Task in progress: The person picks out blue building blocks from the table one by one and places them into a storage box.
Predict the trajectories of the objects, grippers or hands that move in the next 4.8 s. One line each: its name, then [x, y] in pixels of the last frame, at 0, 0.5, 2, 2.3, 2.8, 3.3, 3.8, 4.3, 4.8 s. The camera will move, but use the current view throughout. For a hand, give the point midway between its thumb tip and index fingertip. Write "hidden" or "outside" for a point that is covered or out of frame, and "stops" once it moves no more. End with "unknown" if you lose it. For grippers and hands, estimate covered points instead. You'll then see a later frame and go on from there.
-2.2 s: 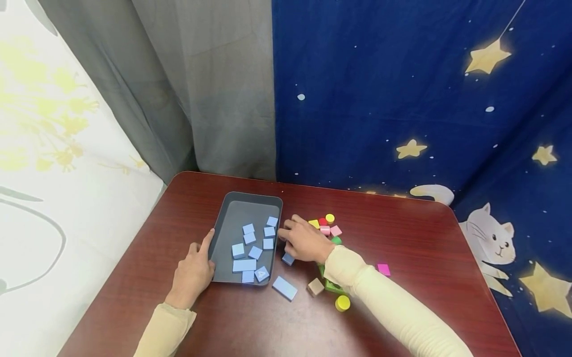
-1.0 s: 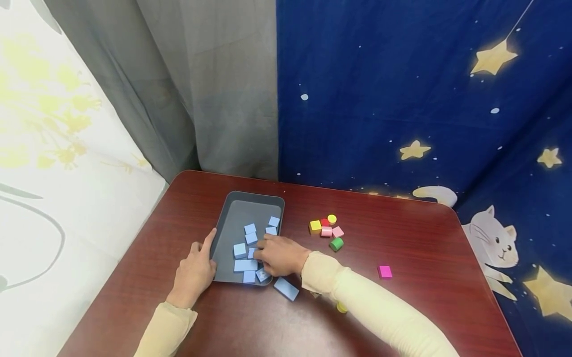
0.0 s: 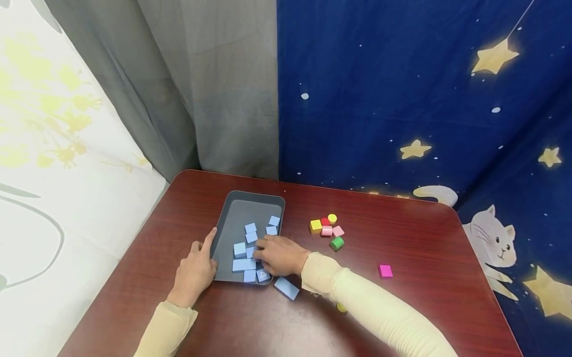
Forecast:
long blue block: [287, 289] [287, 289] [284, 284] [284, 283] [284, 276] hidden hidden hidden hidden
right hand: [253, 262] [254, 260] [273, 300] [273, 300] [275, 290] [262, 258] [252, 250] [247, 246] [246, 244]

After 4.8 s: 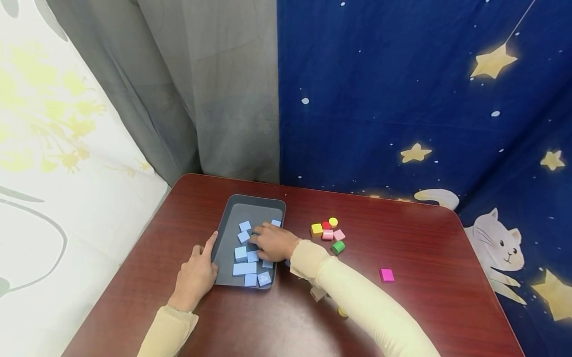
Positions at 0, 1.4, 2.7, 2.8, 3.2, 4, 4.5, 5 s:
right hand: [247, 248] [249, 245] [281, 265] [281, 266] [282, 266] [276, 252] [266, 251] [254, 264]

